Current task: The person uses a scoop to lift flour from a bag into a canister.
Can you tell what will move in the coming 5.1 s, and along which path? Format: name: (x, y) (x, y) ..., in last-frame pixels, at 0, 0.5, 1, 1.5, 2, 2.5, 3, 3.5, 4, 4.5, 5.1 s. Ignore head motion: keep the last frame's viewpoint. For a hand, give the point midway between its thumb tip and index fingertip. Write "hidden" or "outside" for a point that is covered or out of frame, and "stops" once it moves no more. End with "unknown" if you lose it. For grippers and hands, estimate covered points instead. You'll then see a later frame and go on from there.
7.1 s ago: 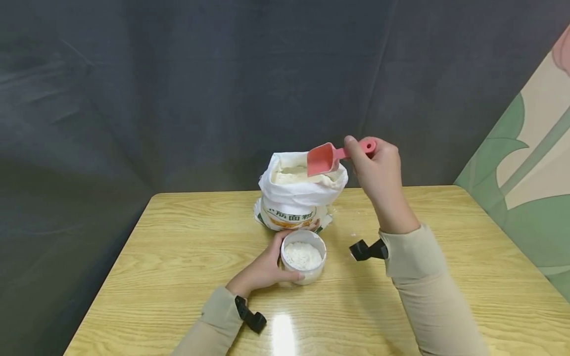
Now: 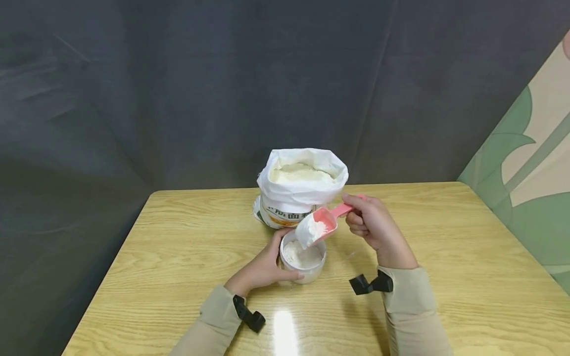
pink plastic scoop: (328, 220) (327, 227) (327, 229) (326, 230) (323, 232) (320, 232) (320, 230) (319, 229) (324, 229) (326, 228) (334, 217)
right hand: (351, 205) (346, 211) (346, 214) (342, 216) (337, 219) (335, 218) (337, 217) (334, 217) (339, 217) (348, 215) (364, 207)

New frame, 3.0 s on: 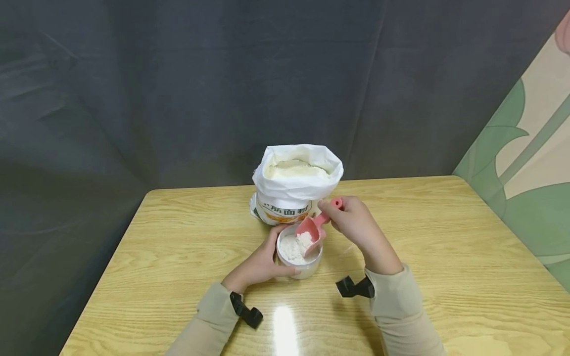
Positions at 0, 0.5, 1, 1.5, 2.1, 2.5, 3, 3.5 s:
pink plastic scoop: (316, 226) (315, 225) (320, 225) (322, 223) (330, 213) (333, 197) (330, 160) (318, 146)
right hand: (332, 213) (330, 213) (335, 212) (343, 211) (359, 203) (365, 185) (361, 151) (342, 136)

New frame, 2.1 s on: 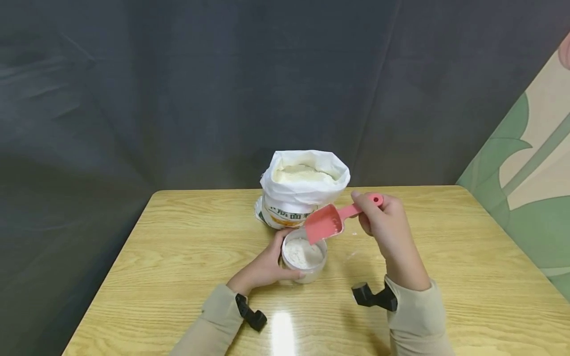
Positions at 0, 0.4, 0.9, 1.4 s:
pink plastic scoop: (337, 218) (341, 202) (339, 165) (327, 152)
right hand: (366, 208) (373, 191) (370, 157) (351, 143)

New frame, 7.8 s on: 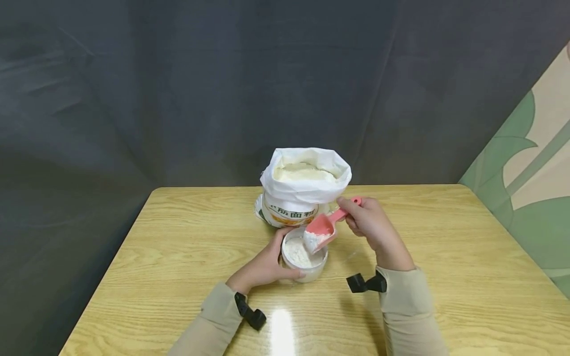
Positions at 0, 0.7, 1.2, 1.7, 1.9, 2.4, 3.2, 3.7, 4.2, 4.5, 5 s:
pink plastic scoop: (328, 223) (327, 226) (327, 228) (326, 228) (325, 226) (326, 222) (347, 200) (359, 164) (337, 155) (330, 168) (323, 174)
right hand: (348, 210) (345, 213) (342, 216) (341, 216) (341, 215) (347, 210) (383, 190) (398, 158) (362, 151) (352, 163) (346, 170)

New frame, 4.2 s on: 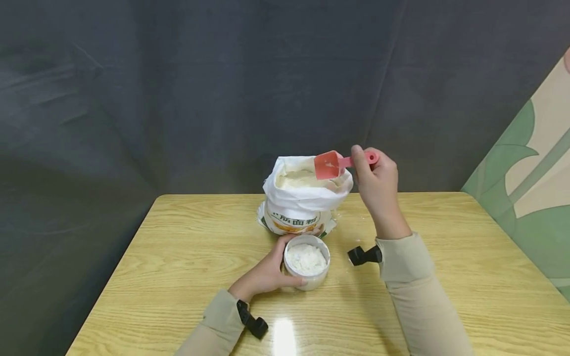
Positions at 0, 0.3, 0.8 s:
pink plastic scoop: (338, 163) (332, 176) (325, 182)
right hand: (363, 159) (353, 170) (347, 178)

